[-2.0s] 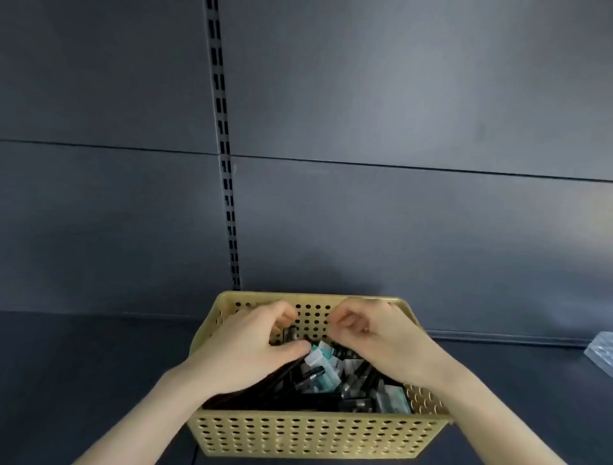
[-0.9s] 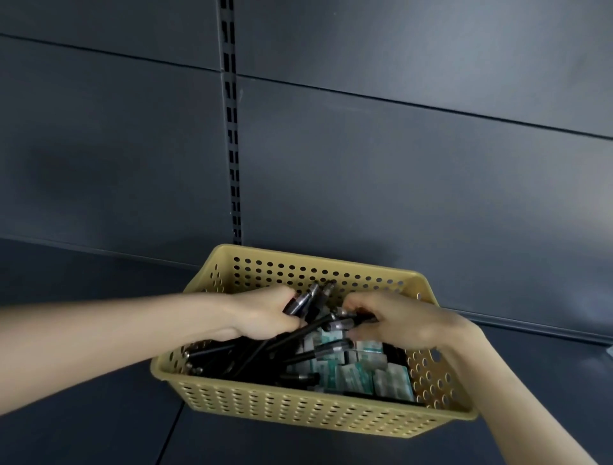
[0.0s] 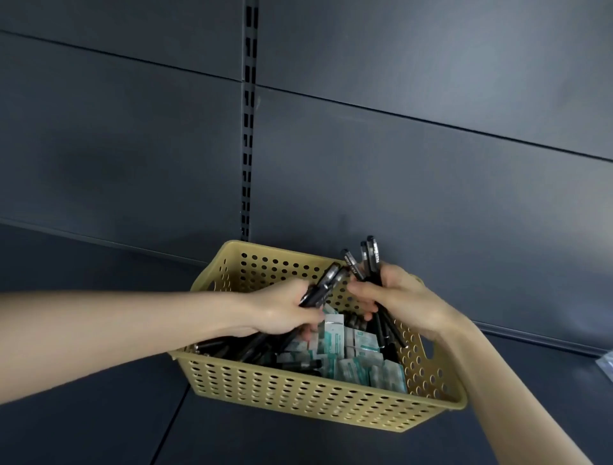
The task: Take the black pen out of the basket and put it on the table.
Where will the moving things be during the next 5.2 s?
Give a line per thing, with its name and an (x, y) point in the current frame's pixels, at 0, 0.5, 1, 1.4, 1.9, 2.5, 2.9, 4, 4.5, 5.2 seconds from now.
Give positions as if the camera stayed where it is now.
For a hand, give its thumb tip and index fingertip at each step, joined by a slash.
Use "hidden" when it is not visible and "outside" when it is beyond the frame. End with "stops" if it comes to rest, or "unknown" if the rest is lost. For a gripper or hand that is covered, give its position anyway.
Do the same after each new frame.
bunch of black pens: (330, 305) (316, 267) (326, 267) (325, 278) (329, 274) (336, 286) (342, 293) (358, 296) (324, 279) (323, 281)
left hand: (325, 313)/(321, 313) (338, 231)/(337, 234) (353, 243)/(352, 230) (348, 260)/(352, 233) (351, 243)/(358, 243) (342, 224)/(353, 190) (333, 238)/(342, 213) (280, 331)/(277, 313) (327, 233)/(323, 235) (346, 252)/(348, 244)
right hand: (346, 286)/(357, 290) (296, 297)/(320, 292) (295, 299)/(298, 285) (300, 296)/(297, 274) (303, 285)/(296, 282) (308, 293)/(312, 297) (311, 289)/(317, 293) (323, 291)/(334, 292) (312, 283)/(301, 275) (307, 276)/(293, 269)

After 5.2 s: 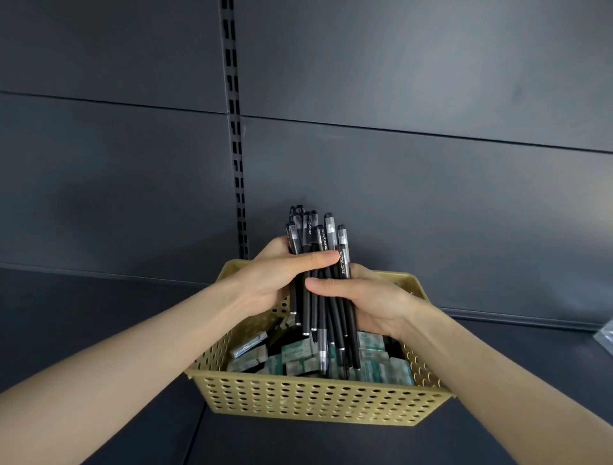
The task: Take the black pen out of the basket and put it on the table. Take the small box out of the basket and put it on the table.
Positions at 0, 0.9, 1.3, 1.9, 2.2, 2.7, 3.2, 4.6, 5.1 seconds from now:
bunch of black pens: (321, 288) outside outside (603, 380) (587, 388) (587, 386) (569, 363) stops
left hand: (339, 258)/(341, 250) outside outside outside/(591, 334) (606, 353)/(556, 331) (612, 389)/(567, 349) outside/(606, 360) (304, 329)/(298, 317) (309, 357)/(301, 345)
right hand: (306, 285)/(293, 280) outside outside outside outside outside outside (333, 328)/(332, 314) (325, 328)/(330, 325)

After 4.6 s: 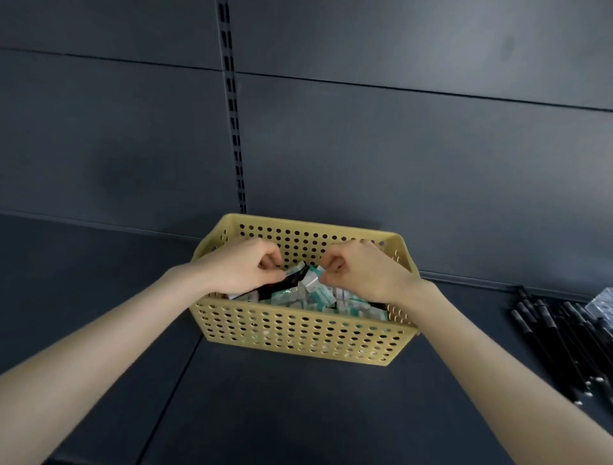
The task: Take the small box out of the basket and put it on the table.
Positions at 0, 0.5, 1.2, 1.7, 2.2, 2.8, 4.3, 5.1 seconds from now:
handful of small white-teal boxes: hidden (292, 296) (281, 298) (280, 299) (283, 271) (290, 276) (451, 282) outside
handful of small white-teal boxes: (314, 283) (315, 280) (311, 285) (313, 286) (315, 290) (323, 272) (523, 306) outside
left hand: (289, 274)/(286, 265) (294, 301)/(290, 293) (288, 309)/(283, 300) (290, 310)/(283, 308) (291, 278)/(291, 261) (301, 280)/(296, 265) (469, 277)/(472, 269) outside
right hand: (315, 275)/(317, 265) (310, 277)/(316, 275) (309, 292)/(310, 282) (312, 290)/(311, 279) (314, 296)/(312, 285) (326, 275)/(325, 262) (522, 302)/(496, 276) outside

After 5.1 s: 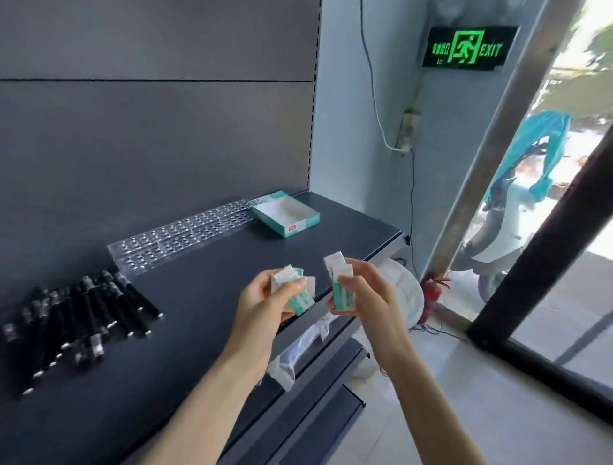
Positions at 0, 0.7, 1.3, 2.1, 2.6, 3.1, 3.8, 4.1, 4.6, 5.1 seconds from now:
handful of small white-teal boxes: (294, 290) (321, 222) (329, 219) (333, 219) (343, 214) (347, 214) hidden hidden hidden hidden
handful of small white-teal boxes: (340, 282) (337, 215) (336, 217) (337, 217) (338, 217) (353, 208) hidden hidden hidden hidden
left hand: (301, 280)/(299, 275) (319, 224)/(316, 222) (323, 225)/(313, 227) (319, 220)/(313, 225) (329, 215)/(318, 218) (275, 240)/(260, 228) outside unknown
right hand: (343, 278)/(331, 265) (332, 212)/(330, 211) (328, 216)/(329, 218) (329, 215)/(329, 223) (332, 213)/(331, 223) (301, 216)/(290, 210) outside outside outside outside

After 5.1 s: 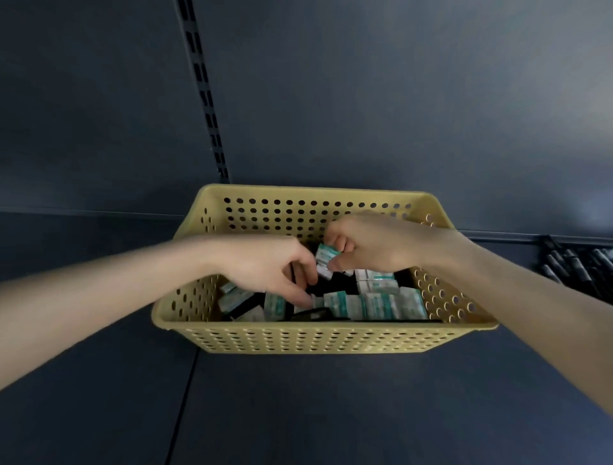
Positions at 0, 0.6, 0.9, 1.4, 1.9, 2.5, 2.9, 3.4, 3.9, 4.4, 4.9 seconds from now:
handful of small white-teal boxes: (305, 307) (300, 304) (298, 299) (321, 294) (326, 298) (321, 295) (319, 299) (306, 265) (305, 249) (303, 263) (295, 257)
handful of small white-teal boxes: (329, 258) (328, 281) (333, 264) (362, 296) (361, 295) (362, 300) (359, 299) (352, 255) (345, 254) (340, 260) (340, 266)
left hand: (317, 302)/(320, 283) (314, 303)/(314, 299) (314, 290)/(316, 286) (327, 279)/(331, 281) (343, 281)/(344, 278) (334, 298)/(339, 274) (338, 304)/(344, 293) (324, 261)/(316, 260) (321, 237)/(318, 235) (319, 256)/(321, 242) (314, 255)/(299, 213)
right hand: (324, 262)/(326, 246) (316, 282)/(313, 263) (327, 259)/(326, 259) (362, 294)/(355, 289) (352, 301)/(341, 276) (352, 310)/(337, 294) (352, 309)/(341, 293) (342, 258)/(340, 244) (342, 254)/(329, 243) (337, 261)/(324, 243) (338, 267)/(326, 247)

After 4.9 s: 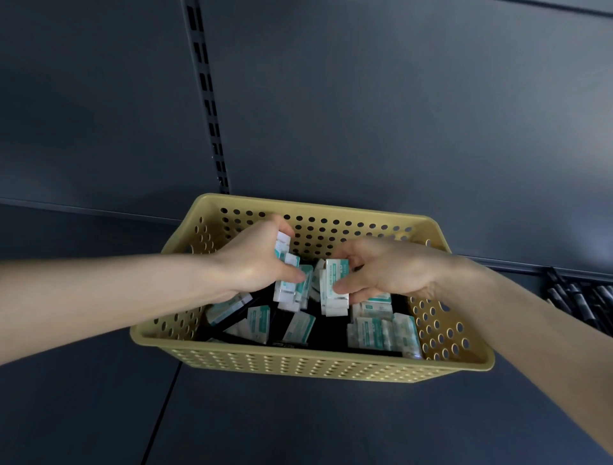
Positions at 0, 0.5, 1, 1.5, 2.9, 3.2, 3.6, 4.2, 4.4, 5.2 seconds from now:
handful of small white-teal boxes: (289, 273) (282, 297) (294, 300) (303, 247) outside outside outside outside outside outside
handful of small white-teal boxes: (335, 286) (334, 288) (330, 289) (351, 243) outside outside outside outside outside outside
left hand: (309, 273)/(297, 228) (301, 298)/(300, 273) (320, 303)/(286, 273) (322, 231)/(331, 227) outside outside outside outside outside outside
right hand: (332, 288)/(322, 265) (331, 290)/(319, 273) (326, 291)/(317, 269) (338, 238)/(323, 224) outside outside outside outside outside outside

